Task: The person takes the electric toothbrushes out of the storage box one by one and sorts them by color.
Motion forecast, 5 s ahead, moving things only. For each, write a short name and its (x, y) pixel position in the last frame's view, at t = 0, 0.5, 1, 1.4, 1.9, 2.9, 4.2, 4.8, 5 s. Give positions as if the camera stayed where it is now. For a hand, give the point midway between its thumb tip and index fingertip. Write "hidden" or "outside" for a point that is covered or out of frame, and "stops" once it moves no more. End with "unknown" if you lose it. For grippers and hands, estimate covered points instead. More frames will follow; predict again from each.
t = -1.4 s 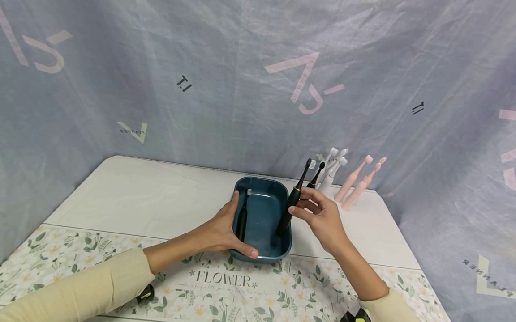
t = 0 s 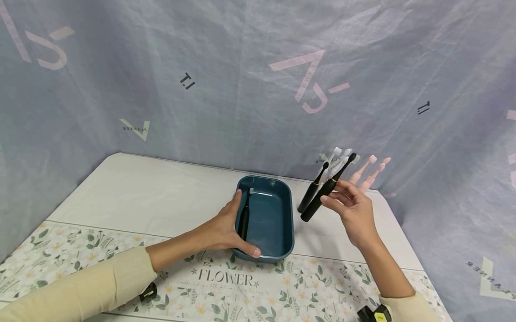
right hand: (328, 189) (333, 190) (328, 192) (325, 193) (324, 193) (324, 195) (319, 217) (305, 214) (299, 212)

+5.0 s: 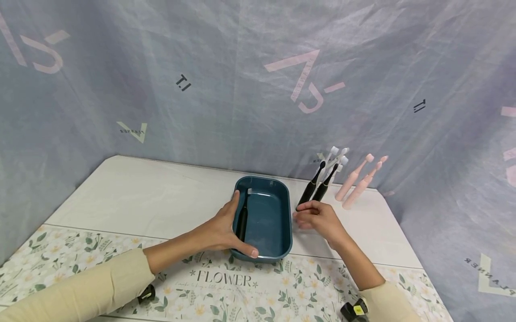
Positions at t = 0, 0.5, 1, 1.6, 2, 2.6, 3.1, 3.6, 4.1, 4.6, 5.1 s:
right hand: (297, 212) (292, 205) (287, 202) (279, 202) (271, 202) (260, 203) (255, 204) (247, 210) (243, 217) (246, 221) (248, 223)

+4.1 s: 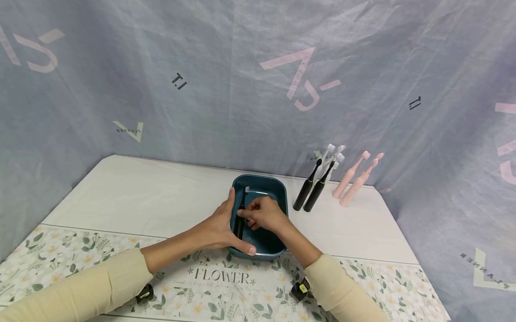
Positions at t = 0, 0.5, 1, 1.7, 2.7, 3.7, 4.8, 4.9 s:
black electric toothbrush: (240, 215) (242, 215) (247, 219) (248, 218) (260, 209) (283, 195) (317, 190) (316, 192)
right hand: (241, 215) (243, 219) (246, 221) (246, 216) (259, 204) (287, 195) (317, 192) (318, 193)

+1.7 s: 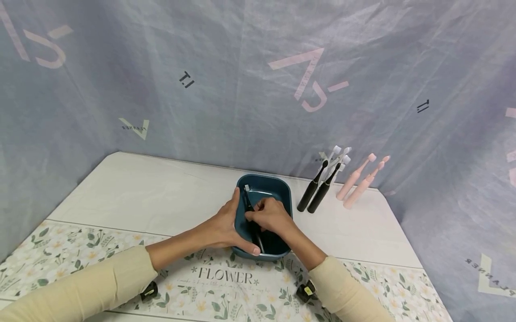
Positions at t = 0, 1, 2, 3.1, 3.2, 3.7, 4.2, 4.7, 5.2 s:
black electric toothbrush: (252, 218) (265, 209) (289, 196) (323, 191) (322, 194) (321, 199) (320, 200) (319, 199) hidden
right hand: (251, 216) (264, 204) (292, 195) (323, 193) (323, 195) stops

